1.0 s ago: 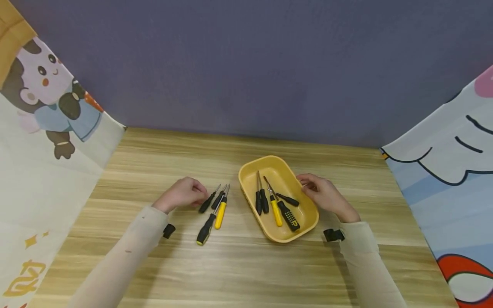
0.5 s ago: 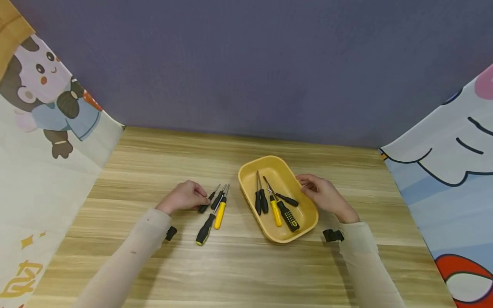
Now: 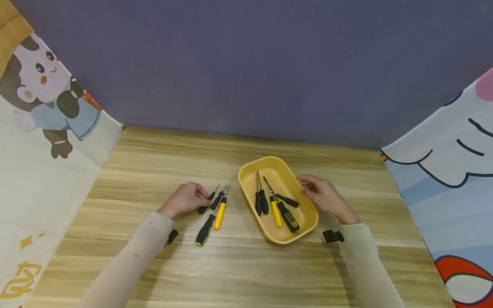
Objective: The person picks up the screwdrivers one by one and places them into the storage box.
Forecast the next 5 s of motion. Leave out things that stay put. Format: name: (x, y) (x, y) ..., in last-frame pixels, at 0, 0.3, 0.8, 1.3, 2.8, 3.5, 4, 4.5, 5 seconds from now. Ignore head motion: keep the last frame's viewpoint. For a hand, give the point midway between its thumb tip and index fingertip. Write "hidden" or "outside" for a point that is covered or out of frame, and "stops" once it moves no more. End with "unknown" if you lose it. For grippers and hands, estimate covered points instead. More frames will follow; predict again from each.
small black screwdriver: (209, 201) (208, 201) (210, 199) (227, 185) (282, 198) stops
left hand: (210, 203) (210, 203) (211, 200) (231, 186) (284, 193) (265, 186) (225, 190) (202, 209) (204, 221)

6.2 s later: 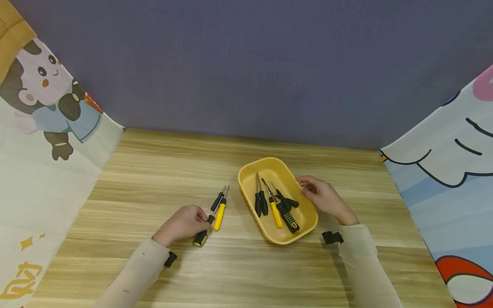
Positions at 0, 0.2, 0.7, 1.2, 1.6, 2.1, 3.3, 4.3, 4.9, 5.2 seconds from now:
large black screwdriver with yellow end: (207, 224) (207, 223) (214, 209) (242, 189) (264, 186) (279, 191) stops
left hand: (210, 228) (210, 227) (216, 211) (245, 192) (267, 190) (282, 191) (251, 188) (218, 198) stops

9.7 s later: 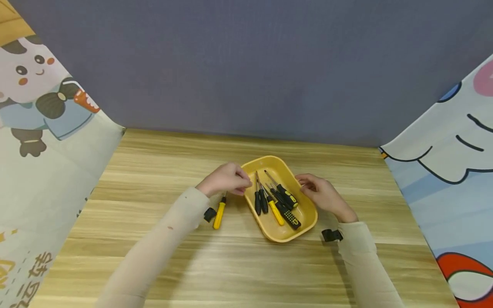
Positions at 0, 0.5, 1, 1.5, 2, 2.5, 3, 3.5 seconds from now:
yellow-handled screwdriver: (220, 210) (220, 210) (220, 210) (220, 212) (219, 212) (223, 200) (247, 188) (278, 188)
left hand: (252, 185) (227, 198) (222, 206) (223, 208) (223, 209) (225, 195) (249, 182) (278, 186)

